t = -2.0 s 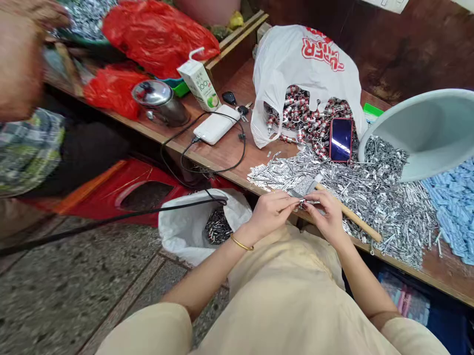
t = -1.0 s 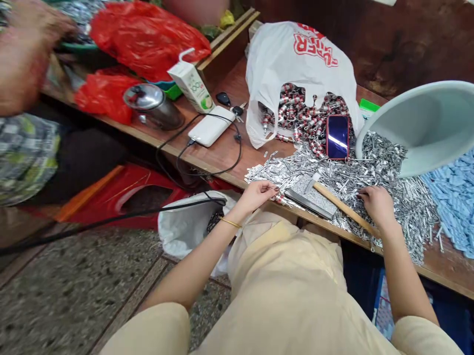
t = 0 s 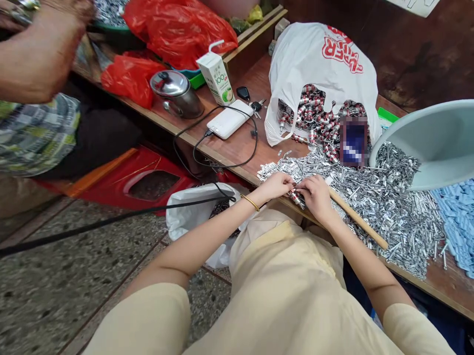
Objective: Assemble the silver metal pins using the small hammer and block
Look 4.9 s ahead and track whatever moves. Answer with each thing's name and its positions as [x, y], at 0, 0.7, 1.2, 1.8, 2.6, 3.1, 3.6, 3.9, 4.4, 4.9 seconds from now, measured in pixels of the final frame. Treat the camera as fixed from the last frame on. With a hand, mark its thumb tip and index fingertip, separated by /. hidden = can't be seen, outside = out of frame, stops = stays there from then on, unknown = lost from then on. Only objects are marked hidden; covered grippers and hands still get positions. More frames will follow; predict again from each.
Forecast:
red and silver metal clasp: [295, 196] [297, 199] [298, 197] [297, 197] [294, 188] [305, 193] [314, 198] [311, 201] [312, 207] [314, 206]
left hand: [291, 189]/[290, 193] [295, 189]/[292, 192] [294, 190]/[294, 192] [292, 190]/[293, 194] [293, 182]/[296, 184] [304, 190]/[305, 189] [308, 198]/[313, 195] [304, 199]/[307, 200] [307, 201]/[309, 200] [306, 203]/[308, 207]
right hand: [299, 187]/[296, 191] [312, 189]/[313, 184] [340, 210]/[330, 197] [329, 215]/[315, 197] [342, 206]/[331, 190] [378, 203]/[372, 205] [317, 192]/[312, 196] [314, 198]/[315, 202] [311, 207]/[312, 200] [321, 208]/[315, 201]

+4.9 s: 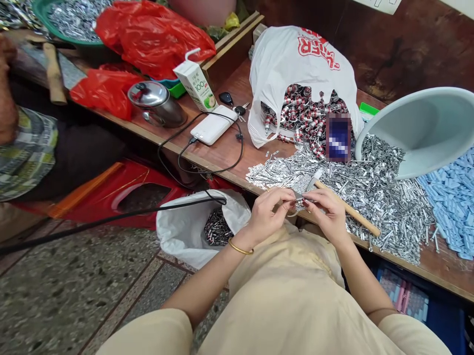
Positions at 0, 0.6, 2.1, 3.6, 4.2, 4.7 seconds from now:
small wooden-handled hammer: [346, 207] [346, 207] hidden [351, 204] [335, 214] [336, 210]
red and silver metal clasp: [300, 202] [303, 198] [286, 197] stops
left hand: [291, 201]/[294, 204] [299, 195]/[300, 195] [284, 186]/[281, 191] [283, 188]/[284, 191] [281, 189]/[281, 193] [280, 188]/[286, 189]
right hand: [307, 204]/[301, 198] [309, 198]/[303, 196] [295, 187]/[287, 194] [336, 196]/[335, 196] [317, 208]/[308, 195] [321, 208]/[314, 196]

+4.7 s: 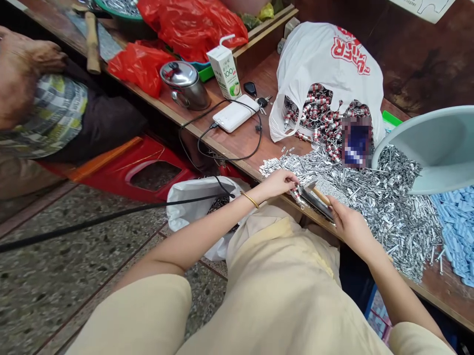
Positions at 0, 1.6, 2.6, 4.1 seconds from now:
small wooden-handled hammer: [344, 216] [354, 219] stops
red and silver metal clasp: hidden hidden [301, 157] [319, 201]
left hand: [292, 186]/[298, 188] [280, 200]/[279, 193] [296, 153]/[299, 154] [313, 200]/[321, 202]
right hand: [331, 211]/[324, 199] [377, 195]/[374, 196] [386, 191]/[377, 186] [324, 203]/[318, 201]

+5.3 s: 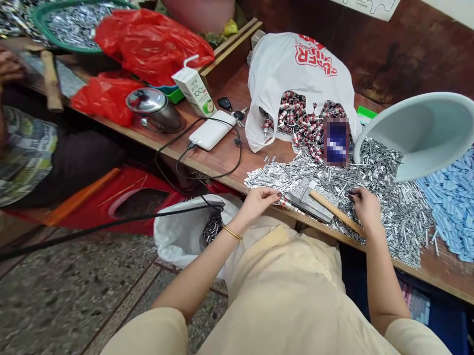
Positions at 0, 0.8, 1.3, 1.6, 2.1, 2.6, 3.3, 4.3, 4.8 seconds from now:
left hand: [283, 196]/[282, 197] [282, 194]/[279, 199] [281, 193]/[277, 199] [283, 194]/[280, 199] [282, 194]/[281, 198] [281, 194]/[280, 199] [282, 195]/[283, 201] [284, 193]/[291, 189] [287, 199]/[291, 195]
right hand: [354, 196]/[350, 194] [287, 191]/[286, 195] [288, 191]/[290, 196] [287, 191]/[288, 194] [333, 209]/[331, 207] [318, 213]/[307, 197] [320, 213]/[308, 195] [360, 195]/[358, 198] [298, 194]/[291, 197]

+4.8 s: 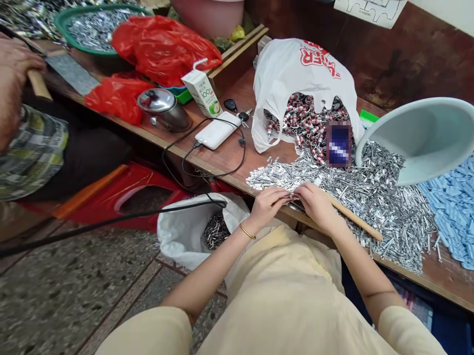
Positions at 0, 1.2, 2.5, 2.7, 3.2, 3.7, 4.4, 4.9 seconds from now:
red and silver metal clasp: [293, 198] [300, 207] [298, 206] [296, 208] [283, 203] [287, 195] [298, 203] [293, 220]
left hand: [289, 199]/[292, 196] [293, 209]/[299, 211] [296, 205]/[300, 203] [293, 204]/[292, 203] [284, 195]/[283, 196] [287, 187]/[286, 187] [295, 206]/[299, 206] [293, 221]/[295, 224]
right hand: [299, 195]/[292, 198] [305, 209]/[297, 205] [302, 209]/[296, 207] [331, 198]/[324, 198] [362, 190]/[360, 191] [311, 193]/[304, 194] [303, 208]/[300, 204] [298, 223]/[295, 221]

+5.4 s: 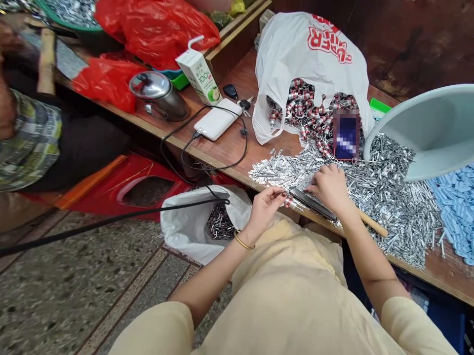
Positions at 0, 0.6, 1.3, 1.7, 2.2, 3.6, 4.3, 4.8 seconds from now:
red and silver metal clasp: [287, 200] [291, 197] [295, 211] [286, 197] [290, 196] stops
left hand: [288, 194]/[285, 195] [291, 189]/[288, 190] [296, 205]/[294, 207] [289, 191]/[286, 190] [289, 186]/[289, 190] stops
right hand: [308, 182]/[314, 186] [305, 188]/[303, 185] [296, 209]/[297, 212] [311, 186]/[313, 186] [304, 185]/[305, 187] [294, 203]/[290, 197] [298, 203]/[292, 199] [303, 180]/[303, 183]

